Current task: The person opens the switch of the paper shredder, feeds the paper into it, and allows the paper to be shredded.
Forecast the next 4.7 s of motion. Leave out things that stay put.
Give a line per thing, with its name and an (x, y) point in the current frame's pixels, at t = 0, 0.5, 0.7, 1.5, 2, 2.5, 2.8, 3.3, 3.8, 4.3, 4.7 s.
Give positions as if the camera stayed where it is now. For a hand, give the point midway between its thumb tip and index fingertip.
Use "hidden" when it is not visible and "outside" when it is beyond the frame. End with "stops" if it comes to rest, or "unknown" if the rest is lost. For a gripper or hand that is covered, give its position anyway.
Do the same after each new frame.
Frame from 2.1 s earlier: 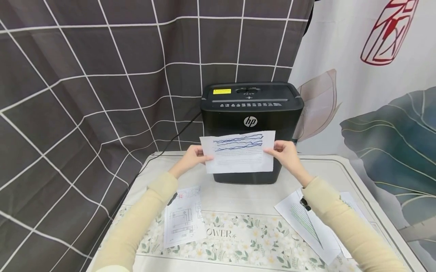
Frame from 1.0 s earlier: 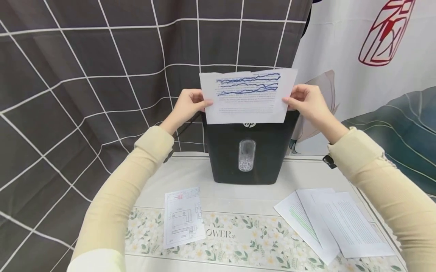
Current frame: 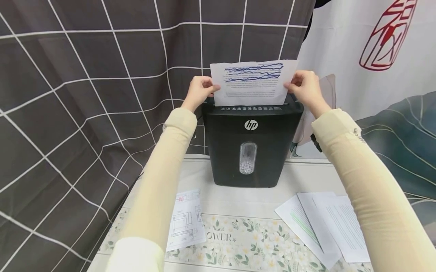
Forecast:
printed sheet with blue scribbles: (252, 84) (252, 87) (252, 89) (251, 96) (251, 101) hidden hidden hidden hidden hidden hidden
left hand: (221, 87) (222, 92) (222, 94) (226, 95) (231, 95) (231, 96) (231, 98) (228, 97) (214, 108) (202, 134) (198, 159)
right hand: (289, 82) (287, 89) (287, 91) (285, 94) (283, 94) (281, 93) (279, 92) (276, 94) (276, 107) (271, 139) (263, 166)

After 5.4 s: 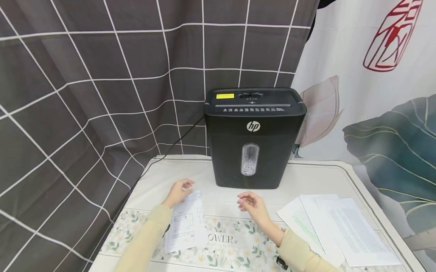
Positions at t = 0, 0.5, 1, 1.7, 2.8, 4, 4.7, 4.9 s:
sheet with technical drawing: (185, 221) (186, 222) (188, 222) (189, 222) (199, 214) (234, 198) (241, 174) (244, 161)
left hand: (195, 187) (190, 194) (188, 197) (186, 198) (185, 201) (213, 195) (221, 175) (222, 164)
right hand: (241, 201) (226, 224) (226, 229) (227, 228) (237, 221) (252, 199) (265, 172) (269, 160)

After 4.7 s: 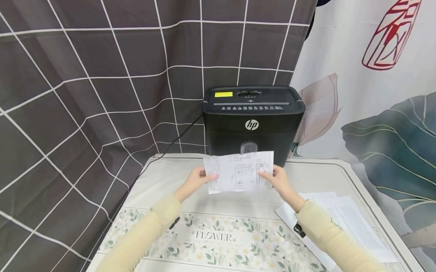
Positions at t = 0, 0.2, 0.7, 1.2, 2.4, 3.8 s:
sheet with technical drawing: (239, 172) (241, 159) (249, 130) (255, 91) (254, 85) (253, 96)
left hand: (220, 174) (220, 162) (222, 130) (224, 91) (226, 83) (229, 92)
right hand: (263, 171) (267, 158) (277, 129) (286, 91) (286, 85) (285, 93)

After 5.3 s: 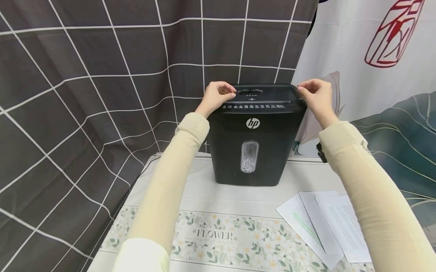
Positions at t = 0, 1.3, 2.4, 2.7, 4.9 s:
sheet with plain printed text: (347, 228) (347, 228) (347, 228) hidden (322, 220)
left hand: (238, 92) (262, 143) (281, 196) (281, 205) (293, 200)
right hand: (302, 86) (338, 137) unknown

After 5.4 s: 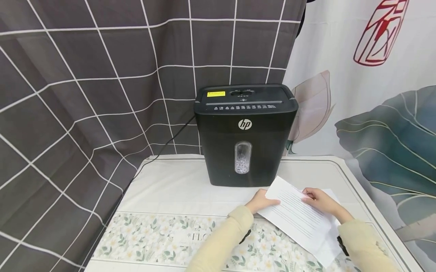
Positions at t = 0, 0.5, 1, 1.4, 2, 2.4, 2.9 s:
sheet with plain printed text: (297, 214) (273, 198) (258, 191) (253, 192) (250, 180) (249, 151) (251, 119)
left hand: (282, 201) (259, 191) (244, 189) (237, 191) (225, 181) (223, 155) (222, 124)
right hand: (306, 200) (302, 191) (289, 188) (281, 193) (284, 179) (288, 151) (293, 121)

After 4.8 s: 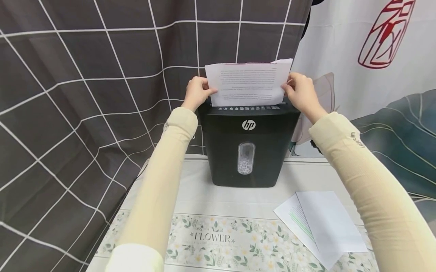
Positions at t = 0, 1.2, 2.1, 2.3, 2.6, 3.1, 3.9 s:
sheet with plain printed text: (248, 84) (249, 87) (249, 92) (248, 94) (248, 97) (249, 102) hidden
left hand: (217, 88) (220, 89) (221, 96) (221, 95) (220, 94) (224, 95) (228, 94)
right hand: (287, 83) (284, 88) (283, 94) stops

